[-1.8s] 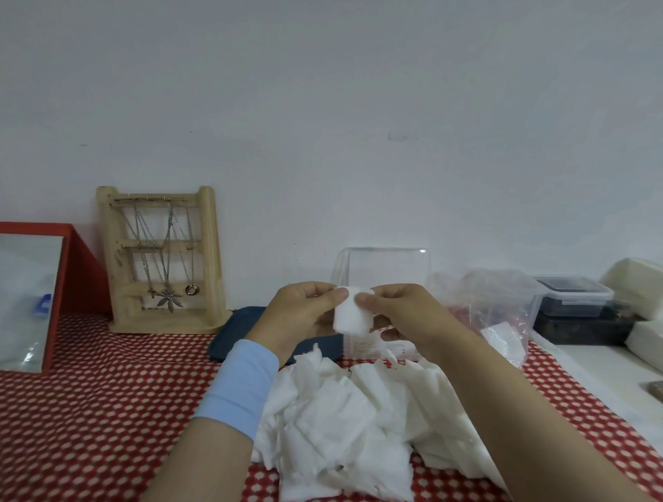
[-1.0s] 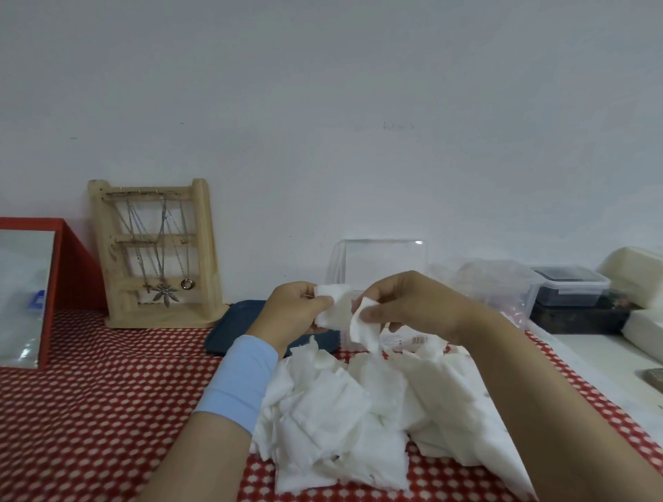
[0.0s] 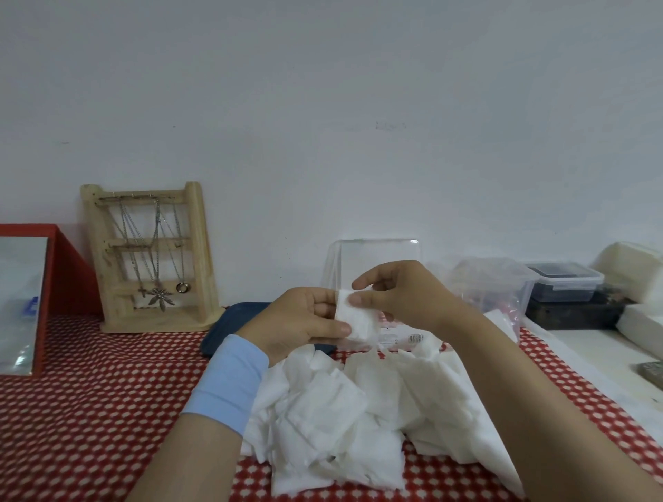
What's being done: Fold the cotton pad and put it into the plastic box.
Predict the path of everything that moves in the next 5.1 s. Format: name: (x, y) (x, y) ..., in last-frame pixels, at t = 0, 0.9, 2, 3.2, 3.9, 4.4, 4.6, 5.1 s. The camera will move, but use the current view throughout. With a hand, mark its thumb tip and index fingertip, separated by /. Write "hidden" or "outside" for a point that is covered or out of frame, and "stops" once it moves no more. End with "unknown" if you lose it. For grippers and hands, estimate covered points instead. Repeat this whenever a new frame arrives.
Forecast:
stack of white cotton pads: (356, 316) (332, 305) (348, 297) (335, 307) (354, 303) (362, 314) (378, 287) (356, 316)
left hand: (347, 332)/(356, 307) (328, 302)/(332, 305) (342, 310)/(344, 291) (332, 296)/(337, 298) (351, 304)/(355, 297) (348, 311)/(341, 286) (322, 278)/(325, 272) (336, 307)/(335, 312)
right hand: (349, 299)/(355, 290) (368, 325)/(360, 310) (360, 300)/(364, 283) (367, 281)/(355, 290) (351, 288)/(354, 264) (367, 308)/(363, 305) (382, 282)/(386, 278) (345, 305)/(363, 303)

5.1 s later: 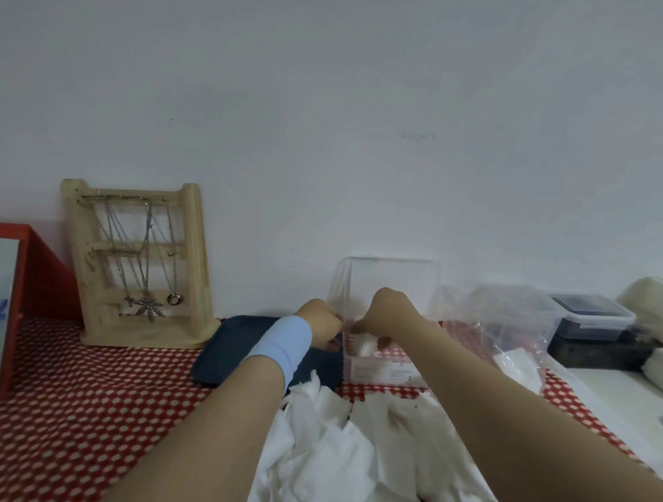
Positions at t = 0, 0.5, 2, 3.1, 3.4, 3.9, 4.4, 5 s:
stack of white cotton pads: hidden hidden (362, 359) (364, 339) (366, 354) (365, 346) (365, 350) (368, 352)
left hand: (343, 331)/(341, 335) (352, 313)/(356, 311) (355, 355)/(363, 334) (342, 336)/(347, 341) (355, 339)/(365, 346) (357, 380)/(366, 342) (357, 383)/(370, 345) (342, 344)/(368, 343)
right hand: (353, 329)/(373, 329) (363, 320)/(357, 334) (367, 351)/(353, 353) (383, 328)/(382, 319) (369, 346)/(369, 342) (369, 326)/(366, 329) (372, 340)/(374, 347) (375, 339)/(377, 347)

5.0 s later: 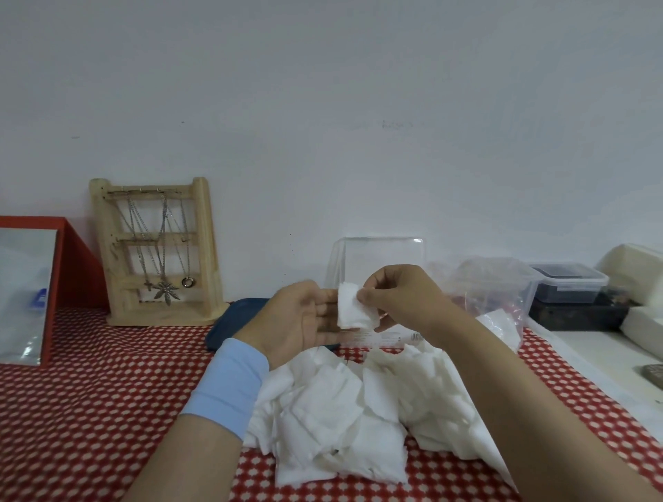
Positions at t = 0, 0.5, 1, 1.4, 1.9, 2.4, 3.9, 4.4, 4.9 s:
stack of white cotton pads: (356, 306) (334, 307) (347, 313) (358, 317) (336, 309) (312, 296) (346, 298) (347, 292) (329, 290)
left hand: (333, 300)/(357, 301) (328, 320)/(328, 302) (354, 315)/(357, 316) (354, 301)/(360, 314) (332, 312)/(336, 305) (318, 310)/(312, 293) (337, 285)/(353, 289) (341, 293)/(347, 293) (323, 294)/(331, 290)
right hand: (362, 296)/(364, 302) (374, 391)/(362, 372) (366, 322)/(353, 302) (361, 312)/(357, 286) (363, 296)/(367, 285) (325, 404)/(304, 383) (346, 286)/(357, 293) (351, 283)/(363, 295) (361, 298)/(354, 296)

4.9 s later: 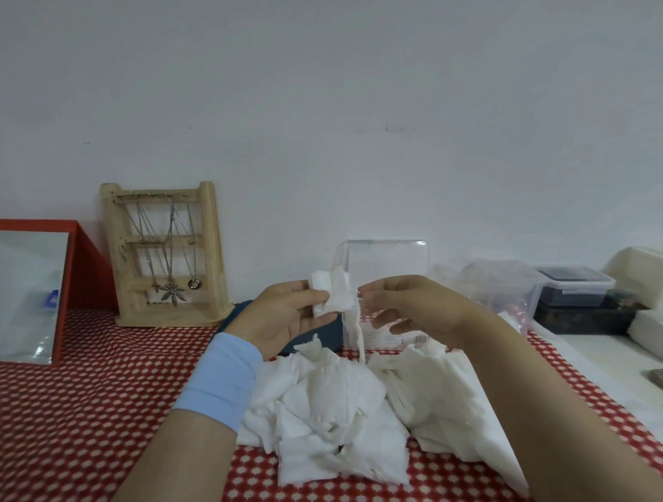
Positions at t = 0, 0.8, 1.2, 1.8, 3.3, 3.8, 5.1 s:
stack of white cotton pads: (331, 292) (335, 299) (348, 294) (344, 293) (343, 303) (355, 303) (356, 315)
left hand: (326, 296)/(334, 292) (336, 293)/(337, 292) (337, 287)/(350, 289) (334, 287)/(346, 290) (338, 292)/(356, 293) (340, 290)/(355, 291) (348, 321)/(352, 299)
right hand: (363, 300)/(356, 298) (359, 290)/(360, 289) (351, 293)/(362, 299) (367, 289)/(366, 290) (381, 283)/(375, 262) (374, 288)/(374, 291) (350, 305)/(349, 307)

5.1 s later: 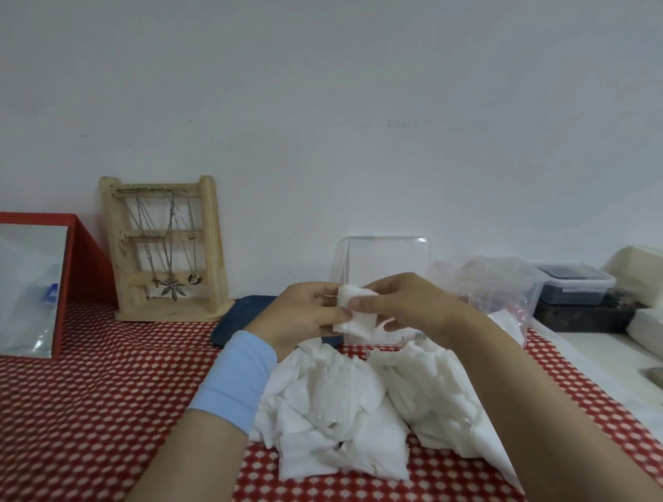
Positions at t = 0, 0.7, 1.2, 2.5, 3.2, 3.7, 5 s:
stack of white cotton pads: (357, 312) (385, 293) (358, 302) (357, 309) stops
stack of white cotton pads: hidden hidden hidden (366, 348) (321, 327) (320, 318) (309, 329)
left hand: (349, 317)/(354, 295) (359, 294)/(366, 292) (350, 299)/(358, 282) (338, 314)/(350, 352) (315, 329)/(323, 324) (297, 313)/(307, 318) (300, 321)/(307, 326)
right hand: (352, 301)/(351, 303) (388, 294)/(394, 290) (362, 287)/(369, 303) (376, 353)/(392, 350) (330, 308)/(333, 305) (334, 307)/(351, 309) (338, 327)/(329, 325)

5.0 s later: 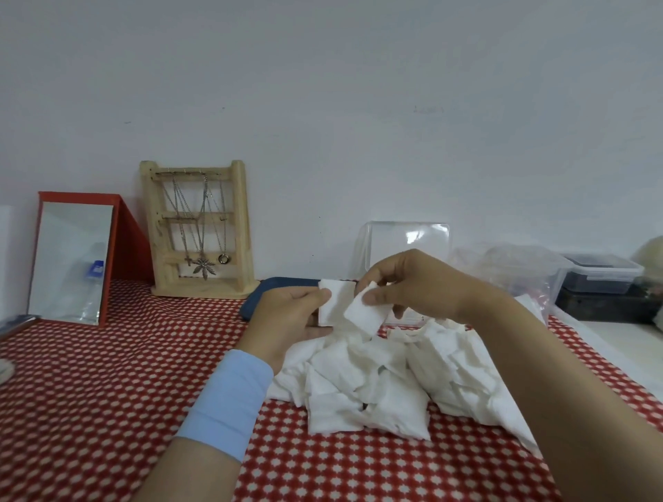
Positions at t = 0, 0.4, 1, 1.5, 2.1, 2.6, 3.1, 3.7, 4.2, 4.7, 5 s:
stack of white cotton pads: (335, 302) (354, 308) (326, 297) (328, 299) (350, 300) (329, 295) (326, 294) (345, 304) (346, 302) (360, 322) (360, 317)
left hand: (327, 294)/(333, 299) (340, 294)/(352, 302) (324, 299)/(326, 293) (320, 296)/(327, 297) (336, 291)/(345, 295) (328, 305)/(330, 293) (322, 295)/(327, 290) (353, 289)/(355, 298) (332, 294)/(340, 298) (352, 303)/(358, 319) (356, 324)/(360, 312)
right hand: (364, 299)/(356, 297) (347, 302)/(343, 278) (386, 380)/(362, 348) (382, 298)/(375, 309) (361, 288)/(362, 293) (369, 309)/(363, 305) (366, 335)/(360, 337) (358, 294)/(350, 277) (366, 280)/(355, 264) (361, 296)/(336, 270) (358, 282)/(343, 260)

